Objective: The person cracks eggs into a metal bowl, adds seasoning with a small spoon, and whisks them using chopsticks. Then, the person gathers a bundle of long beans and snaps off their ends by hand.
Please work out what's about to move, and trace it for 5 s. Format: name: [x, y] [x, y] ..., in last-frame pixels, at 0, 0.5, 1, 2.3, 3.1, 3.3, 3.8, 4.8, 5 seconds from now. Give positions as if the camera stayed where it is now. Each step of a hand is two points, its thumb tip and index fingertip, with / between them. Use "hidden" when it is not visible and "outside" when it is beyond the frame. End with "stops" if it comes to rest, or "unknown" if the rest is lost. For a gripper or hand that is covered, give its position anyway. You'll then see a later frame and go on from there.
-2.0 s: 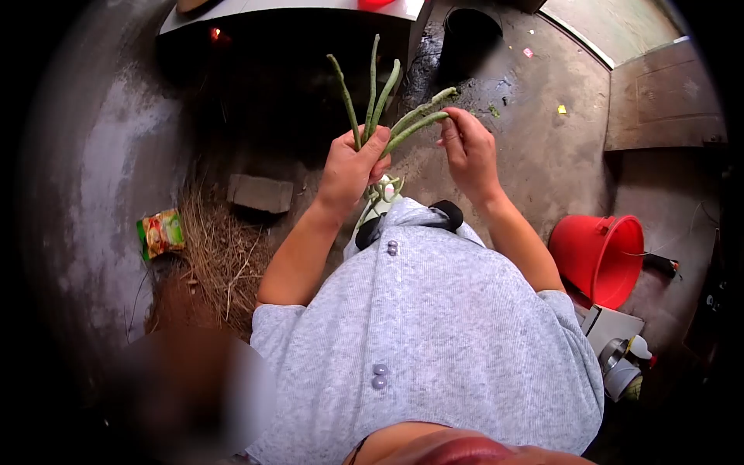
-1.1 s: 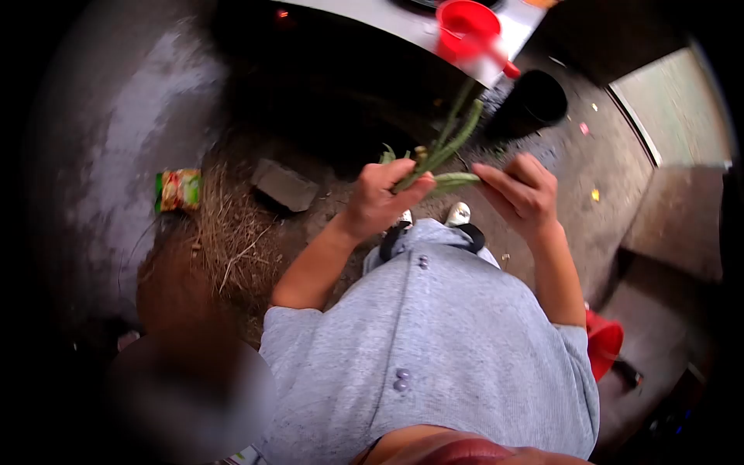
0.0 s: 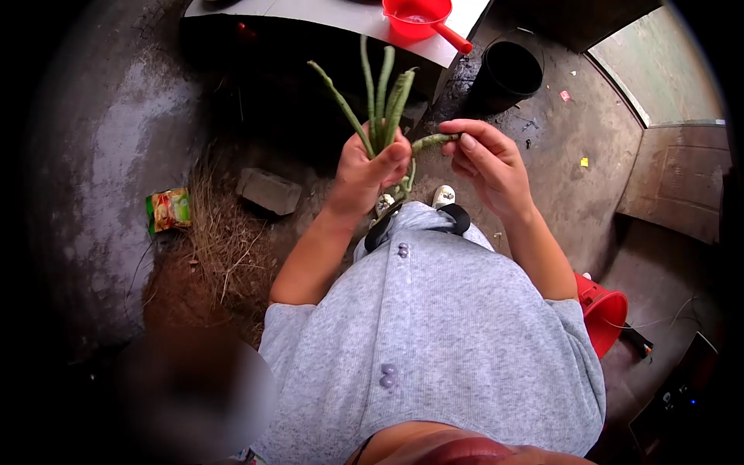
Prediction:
bundle of green long beans: [384, 145] [391, 159] [387, 171] [418, 166] [415, 161] [411, 165] [408, 159] [412, 170] [411, 168]
left hand: [395, 147]/[404, 141] [411, 160]/[417, 158] [415, 175]/[414, 175] [441, 177]/[436, 172] [432, 170]/[414, 165] [424, 171]/[408, 161] [417, 163]/[400, 156] [414, 171]/[403, 194] [413, 165]/[404, 191]
right hand: [470, 137]/[447, 124] [457, 151]/[444, 144] [546, 81]/[554, 68] [488, 140]/[494, 126] [483, 148]/[479, 129] [480, 157]/[471, 135] [463, 166]/[472, 161] [499, 133]/[497, 121] [495, 130]/[496, 119]

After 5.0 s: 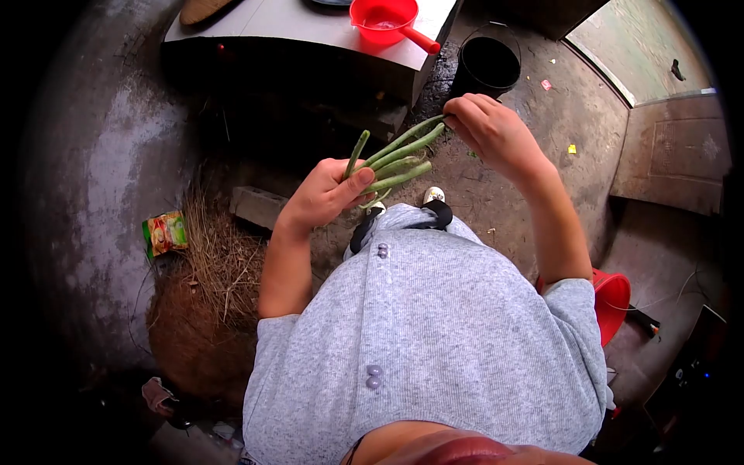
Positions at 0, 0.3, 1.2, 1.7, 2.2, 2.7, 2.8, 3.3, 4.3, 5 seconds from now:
bundle of green long beans: [372, 171] [362, 166] [368, 174] [404, 153] [392, 150] [383, 149] [377, 157] [350, 176] [322, 168] [345, 165]
left hand: [371, 168]/[369, 194] [359, 161]/[360, 188] [355, 169]/[369, 195] [406, 145]/[399, 182] [397, 139]/[389, 175] [389, 143]/[382, 174] [382, 149]/[377, 179] [341, 164]/[338, 199] [298, 137]/[306, 170] [329, 140]/[333, 171]
right hand: [454, 124]/[453, 113] [451, 129]/[449, 119] [474, 98]/[456, 95] [513, 81]/[498, 76] [453, 140]/[445, 130] [429, 144]/[423, 128] [470, 102]/[462, 92] [452, 114]/[444, 99] [644, 111]/[634, 102] [543, 107]/[537, 85]

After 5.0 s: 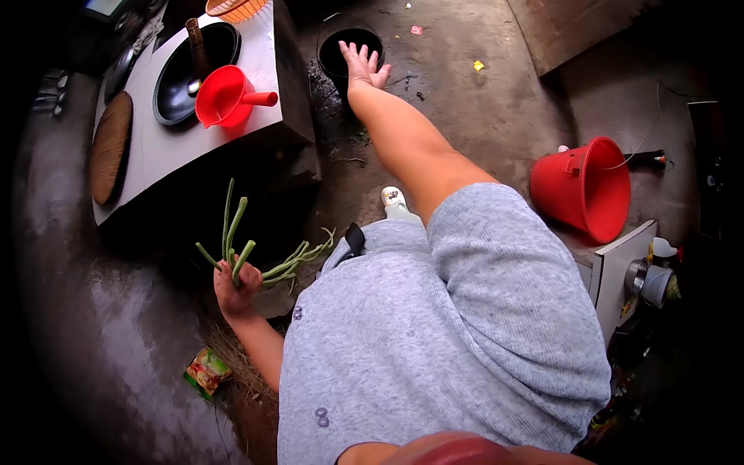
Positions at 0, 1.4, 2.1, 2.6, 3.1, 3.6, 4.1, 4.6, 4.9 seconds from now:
bundle of green long beans: [244, 270] [238, 233] [246, 221] [227, 230] [188, 240] [207, 243] [175, 261] [162, 283] [161, 288]
left hand: [220, 262]/[241, 279] [241, 237]/[252, 218] [256, 234]/[259, 212] [233, 218]/[229, 194] [134, 250]/[141, 250] [160, 243]/[182, 207] [132, 291]/[147, 297] [140, 313]/[150, 316] [132, 316]/[147, 325]
right hand: [393, 67]/[375, 51] [216, 178]/[217, 184] [207, 169]/[209, 181] [180, 218]/[173, 214] [251, 239]/[230, 209] [213, 255]/[235, 250] [280, 206]/[280, 208] [280, 186]/[278, 188] [229, 210]/[239, 185]

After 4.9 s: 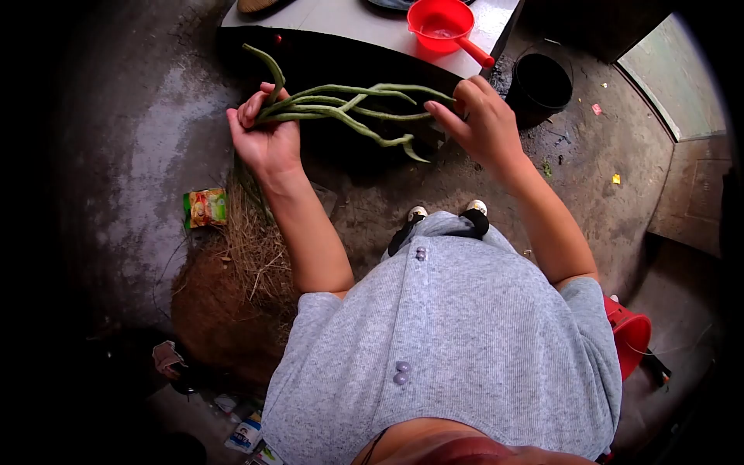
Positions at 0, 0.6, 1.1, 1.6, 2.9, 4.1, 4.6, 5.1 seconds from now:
bundle of green long beans: [291, 108] [273, 122] [267, 140] [265, 137] [224, 141] [209, 122] [200, 117] [216, 116]
left hand: [230, 106]/[243, 126] [213, 121]/[226, 144] [204, 141]/[215, 163] [199, 137]/[214, 161] [166, 156]/[180, 176] [149, 147]/[162, 169] [142, 144]/[150, 164] [155, 146]/[168, 162]
right hand: [438, 113]/[462, 104] [401, 120]/[403, 109] [491, 71]/[479, 70] [427, 155]/[423, 144] [418, 165]/[413, 184] [425, 170]/[421, 157] [416, 171]/[420, 168] [460, 169]/[462, 168]

